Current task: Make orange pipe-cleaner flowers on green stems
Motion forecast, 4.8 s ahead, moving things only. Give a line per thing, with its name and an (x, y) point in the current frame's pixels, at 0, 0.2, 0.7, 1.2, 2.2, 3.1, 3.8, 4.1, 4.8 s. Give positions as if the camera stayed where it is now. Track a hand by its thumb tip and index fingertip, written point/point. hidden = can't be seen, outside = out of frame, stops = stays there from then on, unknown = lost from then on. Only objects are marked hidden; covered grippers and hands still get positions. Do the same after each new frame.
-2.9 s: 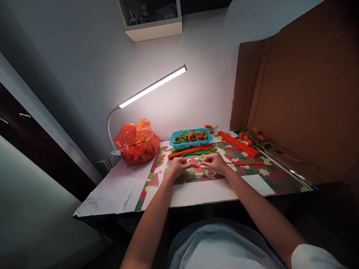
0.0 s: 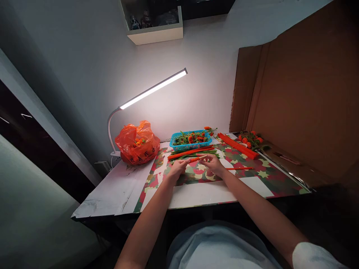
orange pipe cleaner: (228, 169) (227, 168) (226, 166) (228, 168) (225, 166) (225, 164) (221, 162) (195, 161) (196, 166)
thin wooden stick: (200, 158) (201, 159) (201, 158) (199, 156) (203, 162) (206, 171) (201, 167) (198, 160) (203, 165)
left hand: (191, 158)/(183, 166) (192, 160)/(185, 167) (191, 158)/(184, 168) (191, 159)/(189, 161) (197, 165)/(192, 174) (199, 173)/(187, 177) (199, 169)/(187, 175) (196, 162)/(189, 171) (196, 162)/(187, 171)
right hand: (198, 161)/(197, 160) (198, 162)/(197, 162) (199, 161)/(198, 161) (202, 155)/(203, 157) (198, 166)/(198, 168) (199, 171)/(200, 172) (198, 164)/(199, 168) (197, 161)/(197, 165) (198, 167)/(201, 170)

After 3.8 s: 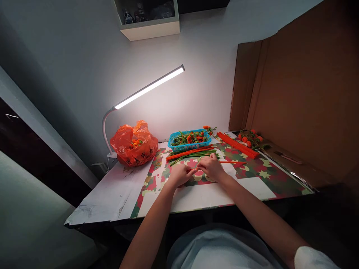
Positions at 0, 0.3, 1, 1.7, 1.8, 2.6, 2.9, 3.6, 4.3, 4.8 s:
orange pipe cleaner: (221, 162) (194, 162) (196, 168) (195, 164) (195, 164) (192, 160) (196, 167) (196, 166) (192, 162) (194, 167)
thin wooden stick: (201, 168) (197, 161) (203, 166) (199, 165) (199, 165) (196, 159) (202, 167) (201, 166) (197, 162) (201, 167)
left hand: (198, 170)/(187, 177) (195, 163)/(188, 172) (196, 163)/(187, 172) (193, 161)/(188, 173) (193, 160)/(188, 172) (189, 157)/(183, 168) (193, 162)/(183, 171) (195, 163)/(186, 173) (190, 159)/(186, 170) (191, 163)/(185, 170)

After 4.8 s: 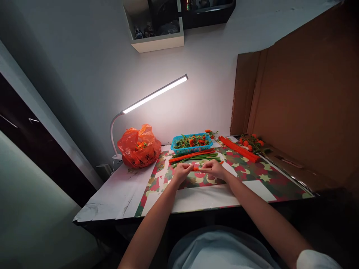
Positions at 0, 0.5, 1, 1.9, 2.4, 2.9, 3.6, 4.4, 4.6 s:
thin wooden stick: (203, 170) (202, 172) (200, 165) (199, 161) (203, 175) (201, 167) (197, 163) (202, 172) (201, 170)
right hand: (199, 171)/(200, 172) (199, 167)/(203, 171) (202, 161)/(203, 167) (197, 165)/(197, 168) (201, 173)/(203, 175) (201, 163)/(202, 168) (198, 165)/(195, 167) (200, 170)/(204, 170) (200, 166)/(204, 169)

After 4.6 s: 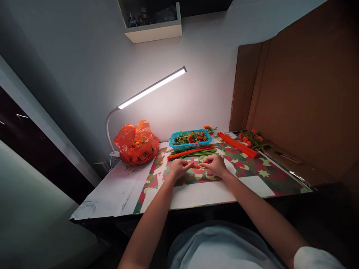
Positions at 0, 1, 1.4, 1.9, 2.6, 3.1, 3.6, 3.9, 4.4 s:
orange pipe cleaner: (196, 167) (191, 159) (194, 162) (195, 166) (195, 164) (192, 161) (194, 163) stops
thin wooden stick: (200, 167) (196, 158) (200, 163) (200, 166) (200, 164) (197, 160) (201, 163) stops
left hand: (193, 162)/(183, 170) (188, 156)/(181, 167) (190, 159)/(182, 168) (191, 161)/(185, 171) (190, 160)/(186, 170) (187, 158)/(183, 168) (190, 159)/(182, 168) stops

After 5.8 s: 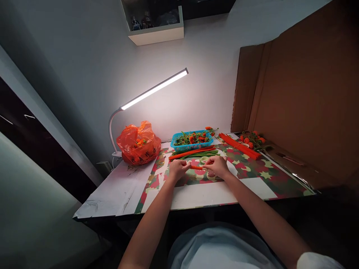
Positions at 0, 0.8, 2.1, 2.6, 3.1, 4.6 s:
thin wooden stick: (203, 169) (199, 161) (203, 169) (202, 168) (201, 160) (203, 165)
right hand: (201, 164)/(206, 167) (200, 160)/(201, 165) (203, 167)/(205, 168) (203, 163)/(205, 166) (204, 158)/(205, 163) (204, 165)/(204, 167)

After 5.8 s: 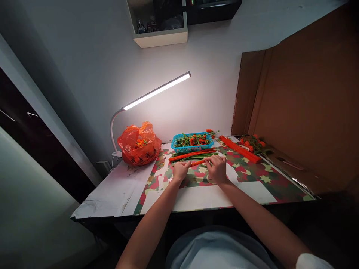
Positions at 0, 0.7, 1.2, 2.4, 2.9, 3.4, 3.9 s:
thin wooden stick: (203, 161) (201, 160) (203, 157) (204, 163) (204, 170) (203, 168) (201, 165)
right hand: (205, 158)/(205, 162) (203, 157)/(203, 158) (207, 157)/(210, 155) (205, 163)/(204, 161) (206, 165)/(206, 164) (204, 167)/(206, 162) (201, 164)/(205, 160)

